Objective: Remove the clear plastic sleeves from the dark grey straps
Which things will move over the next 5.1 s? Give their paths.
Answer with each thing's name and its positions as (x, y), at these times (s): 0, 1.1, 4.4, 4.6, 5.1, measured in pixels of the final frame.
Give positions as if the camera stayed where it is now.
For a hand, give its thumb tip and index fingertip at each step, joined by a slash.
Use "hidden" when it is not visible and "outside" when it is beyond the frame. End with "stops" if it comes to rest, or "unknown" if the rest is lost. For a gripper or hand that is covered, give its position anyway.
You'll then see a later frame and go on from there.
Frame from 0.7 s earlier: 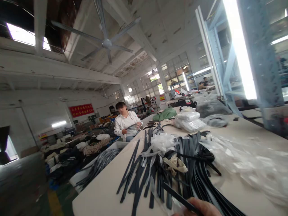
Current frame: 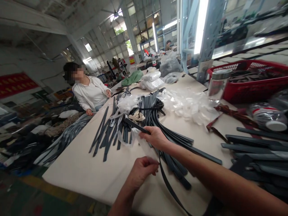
dark grey strap: (161, 163) (143, 131) outside outside (108, 210)
clear plastic sleeve: (146, 147) (138, 145) outside outside outside
left hand: (156, 166)/(159, 165) (151, 163)/(152, 164) outside outside outside/(96, 213)

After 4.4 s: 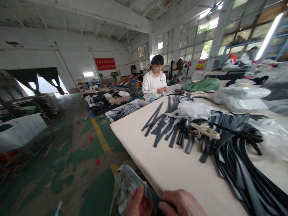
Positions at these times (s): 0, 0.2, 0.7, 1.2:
dark grey strap: (155, 199) (164, 203) (164, 195) (164, 193)
clear plastic sleeve: (130, 175) (135, 184) (136, 179) (144, 183)
left hand: (142, 184)/(142, 184) (149, 190)/(147, 193) (151, 185)/(151, 185) (156, 185)/(157, 185)

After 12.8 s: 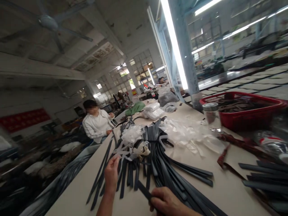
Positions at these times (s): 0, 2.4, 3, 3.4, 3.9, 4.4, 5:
dark grey strap: (148, 195) (150, 184) (178, 202) outside outside outside outside
clear plastic sleeve: (124, 156) (145, 188) (141, 195) (137, 202) (150, 204) (151, 199) (154, 208)
right hand: (153, 203)/(151, 211) (153, 190)/(151, 193) (155, 172)/(151, 175) (147, 187)/(143, 190) (150, 175)/(146, 177) (154, 166)/(151, 165) (152, 168)/(151, 166)

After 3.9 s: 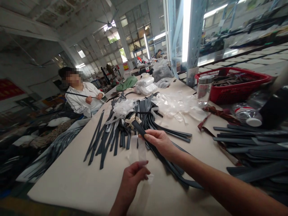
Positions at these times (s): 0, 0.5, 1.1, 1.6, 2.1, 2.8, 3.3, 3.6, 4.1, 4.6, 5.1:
dark grey strap: (169, 165) (172, 166) (169, 168) (155, 158) (141, 164) (141, 165) (141, 163) (140, 168) (151, 181) (138, 185) (116, 197)
clear plastic sleeve: (142, 155) (143, 152) (146, 157) (72, 152) (104, 159) (106, 160) (106, 160) (108, 161) (109, 162) (103, 170) (88, 178)
left hand: (147, 168)/(147, 164) (143, 179)/(145, 173) (148, 195)/(152, 197) (48, 162)/(48, 158) (112, 160)/(112, 157) (116, 162)/(116, 158) (118, 162)/(117, 158) (122, 161)/(121, 159) (125, 172)/(130, 163) (116, 173)/(117, 173) (100, 199)/(104, 194)
right hand: (144, 135)/(140, 137) (148, 127)/(145, 127) (146, 129)/(144, 129) (138, 143)/(140, 149) (136, 165)/(139, 174) (137, 164)/(140, 173) (137, 165)/(139, 173) (138, 169)/(139, 177) (130, 170)/(136, 180) (135, 197)/(129, 190) (120, 199)/(126, 211)

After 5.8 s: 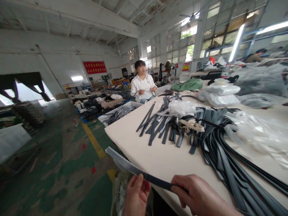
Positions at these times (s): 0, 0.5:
clear plastic sleeve: (118, 158) (129, 163)
left hand: (143, 175)/(140, 173) (156, 178)/(154, 174)

